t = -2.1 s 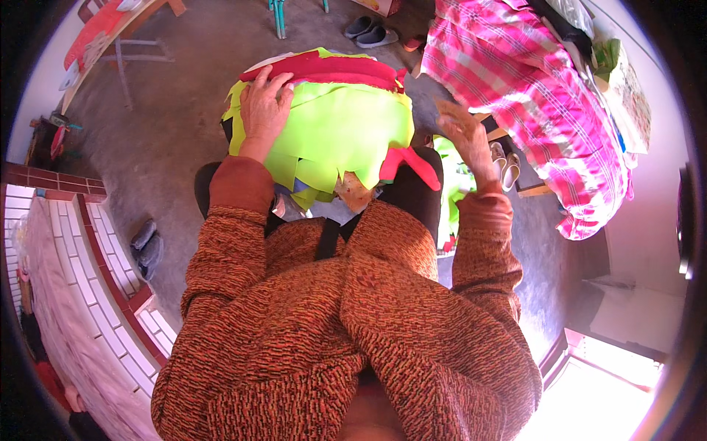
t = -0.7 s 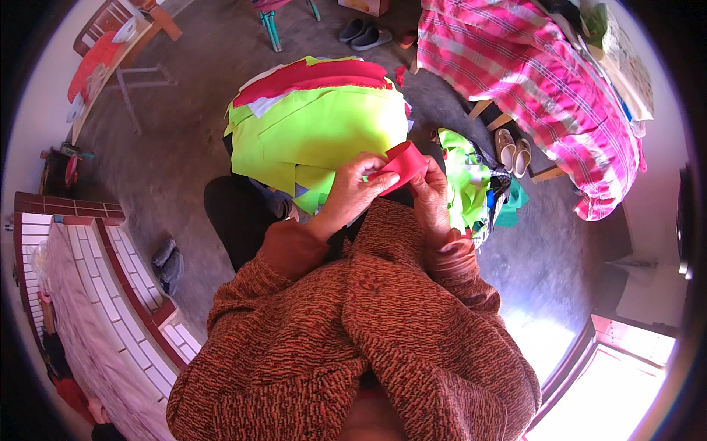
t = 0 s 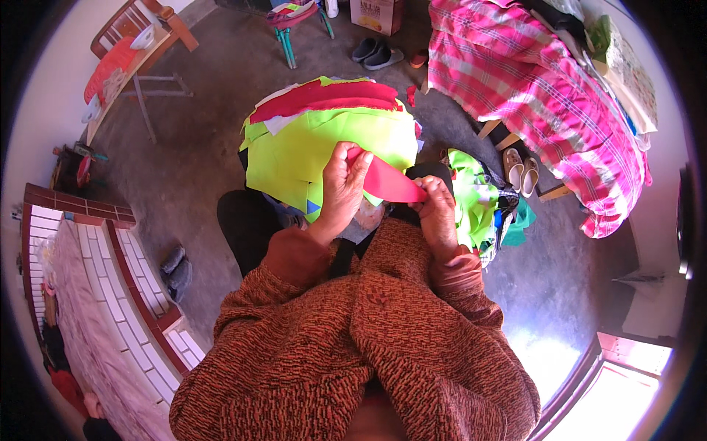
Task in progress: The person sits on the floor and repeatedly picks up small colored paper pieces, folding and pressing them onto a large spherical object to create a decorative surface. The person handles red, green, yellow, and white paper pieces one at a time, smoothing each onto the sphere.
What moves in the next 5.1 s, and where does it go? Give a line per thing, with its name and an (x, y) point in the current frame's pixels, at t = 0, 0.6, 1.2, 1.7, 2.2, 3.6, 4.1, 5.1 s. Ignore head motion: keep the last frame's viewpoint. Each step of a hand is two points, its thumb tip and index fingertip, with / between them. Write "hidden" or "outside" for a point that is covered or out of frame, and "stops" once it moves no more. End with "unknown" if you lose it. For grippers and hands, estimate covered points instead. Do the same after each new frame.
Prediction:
red fabric piece: (387, 180) (358, 123) (365, 124) stops
neon yellow-green fabric piece: hidden hidden hidden hidden hidden (468, 219) (514, 210) (430, 185)
pinkish white fabric piece: hidden hidden hidden hidden hidden hidden (509, 173) (460, 177)
left hand: (369, 155)/(364, 148) (326, 121)/(318, 107) (378, 121)/(375, 93) (375, 132)/(377, 101) (377, 133)/(375, 104) (376, 134)/(375, 105) (376, 133)/(377, 104) (415, 191)/(422, 185)
right hand: (433, 182)/(426, 181) (458, 186)/(444, 187) (441, 188)/(432, 190) (476, 224)/(472, 223) (456, 244)/(466, 247) (484, 222)/(487, 223) (530, 223)/(522, 215) (425, 202)/(421, 195)

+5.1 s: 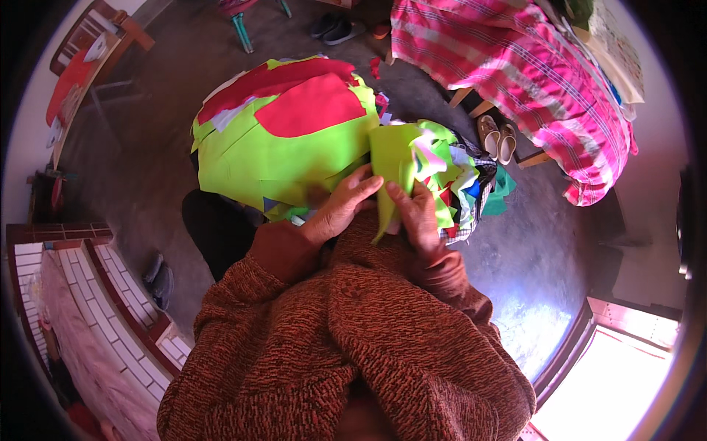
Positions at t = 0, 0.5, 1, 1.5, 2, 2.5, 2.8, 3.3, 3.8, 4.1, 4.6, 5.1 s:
neon yellow-green fabric piece: (395, 165) (386, 173) (387, 172) (396, 176) (347, 145) (252, 128) (251, 134) (242, 136) stops
neon yellow-green fabric piece: hidden hidden hidden hidden (408, 177) (407, 175) (405, 178) (394, 180) (384, 163) stops
pinkish white fabric piece: (429, 154) (413, 144) (415, 145) (405, 122) (412, 122) (411, 121) (410, 122) (399, 124) (401, 132) (402, 131) (403, 130) (401, 144)
left hand: (378, 175)/(387, 166) (393, 202)/(381, 159) (384, 201)/(377, 156) (372, 177)/(389, 171) (323, 140)/(341, 135) (233, 145)/(210, 120) (222, 151)/(200, 128) (355, 177)/(351, 147) (390, 181)/(381, 176) (386, 181)/(381, 179) (387, 186)/(382, 177) (380, 184)/(374, 175)
right hand: (391, 185)/(387, 176) (401, 178)/(392, 166) (398, 184)/(391, 169) (406, 189)/(410, 162) (426, 192)/(426, 167) (427, 190)/(425, 169) (425, 188)/(425, 166) (398, 195)/(406, 169) (372, 205)/(382, 182) (388, 190)/(385, 188) (388, 189)/(389, 185) (412, 186)/(411, 182)

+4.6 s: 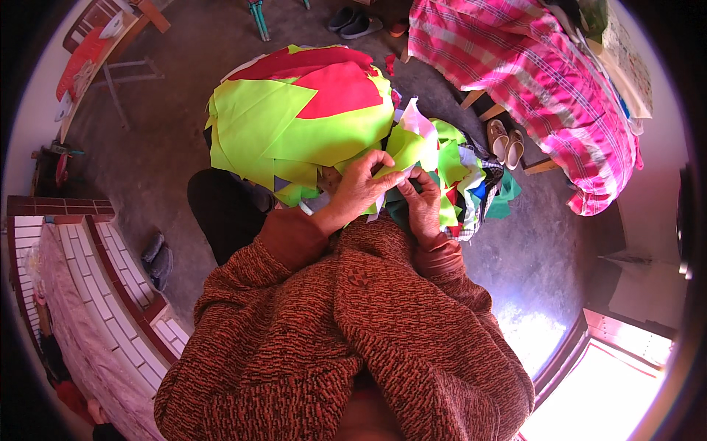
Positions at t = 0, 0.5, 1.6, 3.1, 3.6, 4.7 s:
neon yellow-green fabric piece: (405, 152) (404, 152) (344, 112) (326, 94) stops
neon yellow-green fabric piece: hidden hidden (394, 146) (397, 152) (360, 138) (272, 129)
pinkish white fabric piece: (416, 122) (413, 136) (406, 160) (408, 166) (417, 170) (408, 169)
dark green fabric piece: hidden (404, 207) (414, 212) (418, 214) hidden hidden
left hand: (398, 176)/(393, 167) (390, 174)/(385, 165) (323, 95)/(338, 94) (385, 155)/(381, 146) (340, 119)/(345, 111) (240, 129)/(228, 108)
right hand: (398, 179)/(399, 176) (422, 178)/(421, 174) (415, 181)/(429, 161) (428, 180)/(429, 161) (444, 189)/(436, 171) (431, 181)/(426, 175)

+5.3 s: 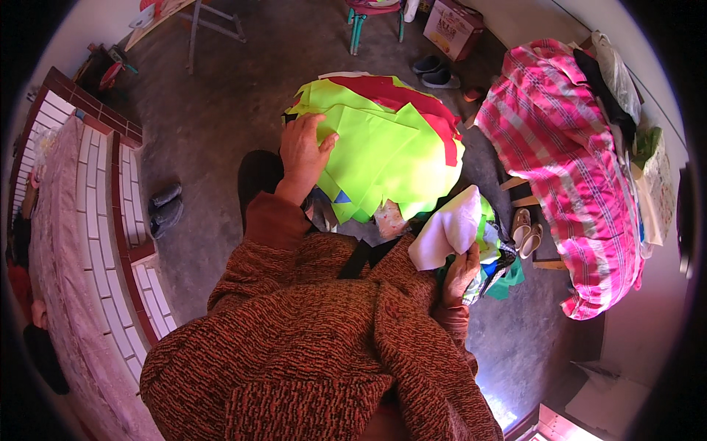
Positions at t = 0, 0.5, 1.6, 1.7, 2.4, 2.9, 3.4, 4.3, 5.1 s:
pinkish white fabric piece: (447, 228) (447, 220) (450, 218) (450, 218) (442, 194) (404, 132) (384, 127) (413, 136) (413, 136)
neon yellow-green fabric piece: hidden hidden hidden hidden (420, 230) (424, 225) (420, 227) (430, 224) (438, 205)
dark green fabric piece: hidden hidden (453, 224) (453, 224) (443, 227) (444, 228) (443, 227) (447, 230) (454, 244)
left hand: (332, 138)/(321, 115) (408, 186)/(411, 167) (439, 213)/(434, 211) (439, 212)/(435, 209) (428, 159)/(431, 159) (367, 97)/(374, 93) (341, 101)/(337, 80) (422, 235)/(409, 229) (433, 203)/(439, 202)
right hand: (463, 245)/(461, 238) (451, 241)/(457, 233) (439, 243)/(442, 236) (439, 242)/(443, 235) (445, 241)/(455, 228) (446, 240)/(453, 232) (449, 240)/(455, 231) (460, 243)/(469, 232) (471, 250)/(479, 243)

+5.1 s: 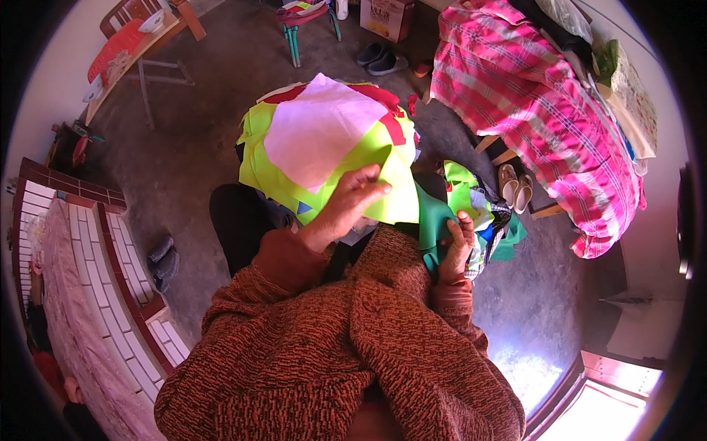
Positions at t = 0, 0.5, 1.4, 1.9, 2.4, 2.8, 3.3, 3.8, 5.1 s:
neon yellow-green fabric piece: (394, 187) (295, 88) (287, 100) stops
dark green fabric piece: (433, 220) (422, 214) (424, 218) (424, 216) (424, 206) (428, 185) (296, 141) (292, 141) (284, 147)
left hand: (387, 187)/(395, 184) (276, 102)/(276, 106) (324, 149)/(310, 131) (422, 243)/(423, 207) (419, 214)/(413, 210) (408, 153)/(414, 155) (260, 127)/(263, 121) (281, 142)/(268, 123) (266, 146)/(259, 129)
right hand: (452, 221)/(459, 212) (446, 220)/(452, 211) (444, 219)/(451, 211) (444, 219)/(441, 208) (472, 218)/(454, 213) (471, 219)/(452, 215) (464, 216)/(447, 213) (458, 214)/(448, 216) (457, 213)/(449, 215)

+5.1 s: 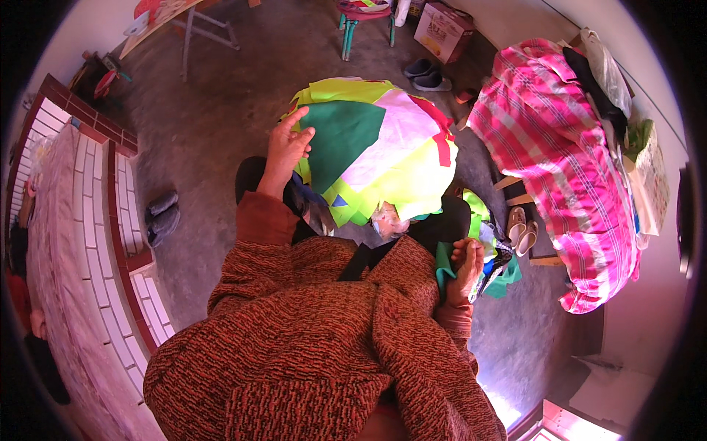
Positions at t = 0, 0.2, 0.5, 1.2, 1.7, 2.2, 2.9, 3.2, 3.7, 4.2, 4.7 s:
dark green fabric piece: (444, 265) (444, 265) (444, 265) (442, 266) (444, 267) (460, 262) (418, 242) (420, 231) (416, 234) (420, 243) (439, 235)
left hand: (312, 130)/(309, 111) (310, 125)/(307, 105) (300, 123)/(293, 100) (357, 147)/(354, 120) (404, 211)/(414, 194) (414, 228)/(423, 216) (410, 232)/(421, 220) (412, 214)/(427, 208) (408, 206)/(426, 205) (415, 218)/(430, 207) (428, 235)/(429, 204)
right hand: (474, 242)/(466, 242) (474, 243)/(466, 242) (474, 242)/(466, 241) (490, 249)/(471, 237) (477, 259)/(468, 251) (468, 255)/(470, 252) (451, 251)/(444, 251) (455, 249)/(437, 244) (429, 251)/(425, 233) (434, 254)/(430, 239) (462, 240)/(456, 223)

